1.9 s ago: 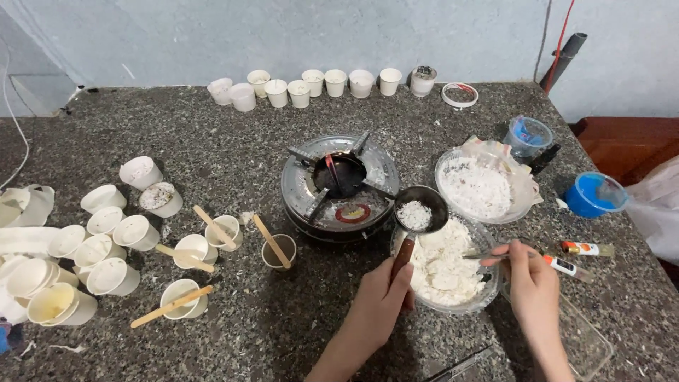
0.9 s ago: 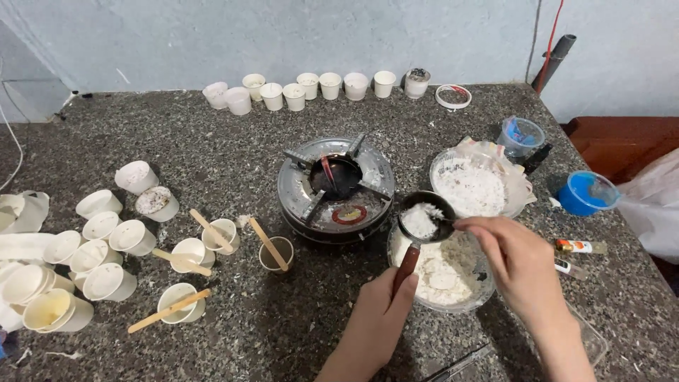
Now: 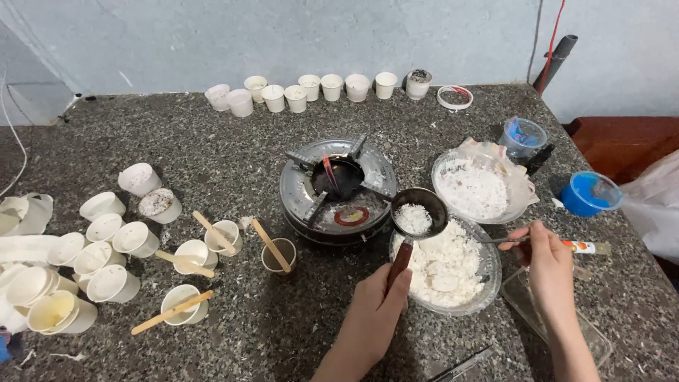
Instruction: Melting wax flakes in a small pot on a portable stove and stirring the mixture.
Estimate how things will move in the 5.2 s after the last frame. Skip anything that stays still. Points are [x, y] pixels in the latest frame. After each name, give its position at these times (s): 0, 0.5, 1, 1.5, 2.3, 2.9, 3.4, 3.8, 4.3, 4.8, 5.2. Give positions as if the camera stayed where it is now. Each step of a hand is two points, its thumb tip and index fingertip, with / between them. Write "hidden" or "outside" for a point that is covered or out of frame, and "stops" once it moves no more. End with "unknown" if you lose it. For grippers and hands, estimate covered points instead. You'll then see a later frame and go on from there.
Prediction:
metal spoon: [492, 241] [483, 249] [478, 242] [458, 222] [464, 282] [467, 270] [491, 231] [475, 223] [447, 261] [452, 260] [454, 263]
right hand: [539, 222]/[507, 235] [514, 227]/[488, 241] [530, 220]/[509, 232] [507, 241]/[478, 232] [491, 281]/[467, 284] [500, 255]/[472, 269] [552, 224]/[517, 230] [539, 239]/[508, 235] [472, 259]/[447, 270] [477, 238]/[456, 258] [479, 241]/[458, 259]

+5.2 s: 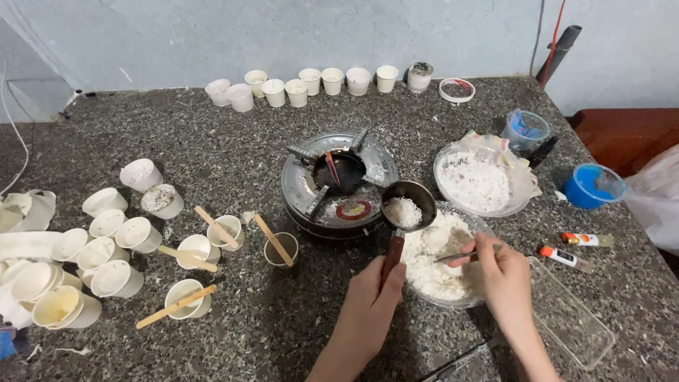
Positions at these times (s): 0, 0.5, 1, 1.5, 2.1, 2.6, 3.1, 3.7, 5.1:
small metal pot with wooden handle: [407, 210] [412, 214] [421, 216] [405, 208] stops
metal spoon: [456, 257] [487, 244] [459, 223] [461, 236] [460, 258] [480, 286] [477, 282] [471, 279] [485, 254]
right hand: [481, 235]/[460, 253] [530, 224]/[506, 231] [507, 230]/[477, 229] [509, 235]/[481, 235] [500, 269]/[484, 263] [529, 291]/[508, 286] [502, 277]/[477, 283] [493, 267]/[467, 276] [539, 254]/[507, 257]

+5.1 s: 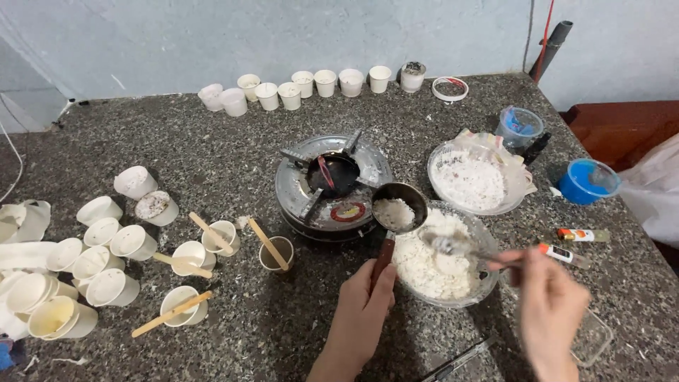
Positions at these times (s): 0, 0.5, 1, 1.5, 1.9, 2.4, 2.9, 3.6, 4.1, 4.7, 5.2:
small metal pot with wooden handle: [398, 212] [399, 214] [399, 214] [404, 215] [410, 217] [387, 191] [346, 161] [347, 169] [328, 160] stops
metal spoon: [475, 254] [455, 265] [457, 263] [492, 247] [440, 231] [417, 199] [361, 164] [361, 164] [361, 164] [361, 164] [332, 130]
clear plastic bowl of cream wax flakes: [443, 256] [443, 256] [443, 256] [443, 256] [443, 256] [443, 256] [443, 260] [479, 253] [500, 239] [491, 231] [491, 231]
left hand: [393, 265]/[399, 286] [395, 267]/[401, 288] [395, 266]/[399, 289] [398, 268]/[403, 291] [404, 271]/[410, 292] [380, 248]/[390, 262] [340, 199]/[349, 218] [344, 214]/[351, 232] [328, 198]/[343, 213] [328, 191]/[336, 208] [332, 198]/[342, 213]
right hand: [531, 251]/[501, 255] [480, 266]/[459, 272] [479, 249]/[455, 259] [543, 233]/[513, 242] [461, 255]/[449, 235] [430, 228]/[431, 182] [495, 275]/[490, 271] [534, 274]/[518, 274] [554, 264]/[543, 289] [448, 166]/[452, 145] [350, 151]/[346, 141]

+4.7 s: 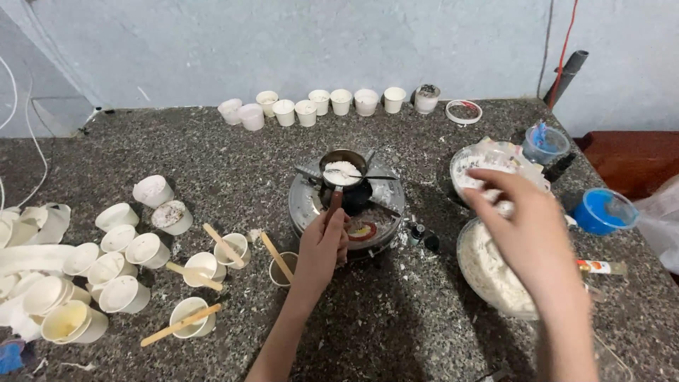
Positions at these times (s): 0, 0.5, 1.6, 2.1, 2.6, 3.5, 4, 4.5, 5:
left hand: [341, 211]/[348, 228] [345, 218]/[354, 233] [341, 223]/[352, 235] stops
right hand: [463, 194]/[467, 172] [365, 173]/[361, 164] [383, 162]/[372, 163] [397, 153]/[386, 165] [383, 157]/[372, 166] [390, 156]/[378, 166] [386, 157]/[375, 165] [377, 167]/[366, 170] [385, 161]/[372, 178]

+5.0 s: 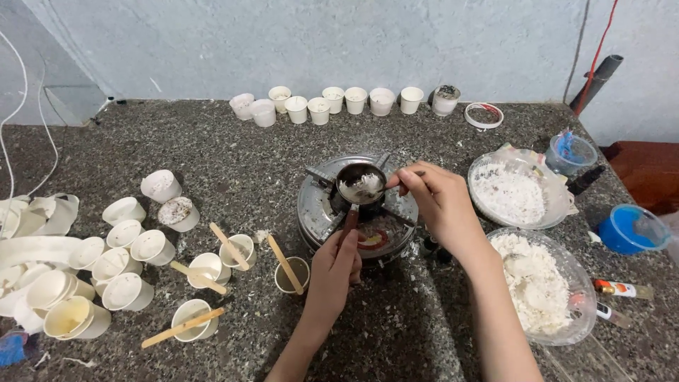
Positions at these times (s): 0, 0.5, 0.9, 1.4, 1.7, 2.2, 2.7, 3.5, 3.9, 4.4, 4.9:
metal spoon: [383, 189] [384, 173] [396, 180] [389, 182] [390, 179] [385, 183] [382, 183] [388, 172] [394, 177] [391, 182] [382, 172]
right hand: [404, 171]/[388, 187] [404, 173]/[393, 172] [427, 157]/[406, 176] [411, 160]/[392, 182] [409, 164]/[394, 177] [409, 163]/[393, 178] [404, 165]/[387, 178] [406, 176]/[396, 173] [420, 161]/[398, 172] [414, 160]/[394, 178] [405, 168]/[389, 167]

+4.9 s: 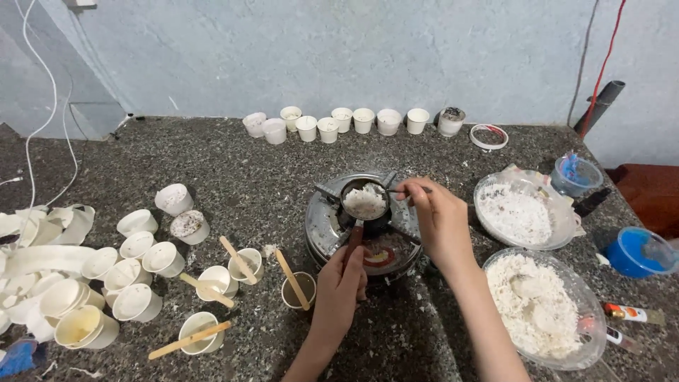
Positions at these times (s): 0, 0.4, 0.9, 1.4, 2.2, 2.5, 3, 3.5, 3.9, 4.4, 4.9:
metal spoon: [390, 191] [396, 191] [403, 197] [392, 192] [390, 199] [393, 192] [393, 197] [389, 196] [383, 200] [397, 205] [393, 203]
right hand: [413, 187]/[397, 185] [417, 182]/[400, 187] [429, 177]/[409, 192] [415, 185]/[400, 192] [414, 182]/[400, 198] [415, 182]/[400, 186] [417, 181]/[399, 192] [413, 183]/[397, 194] [396, 203]/[388, 199] [421, 182]/[403, 200] [413, 186]/[397, 200]

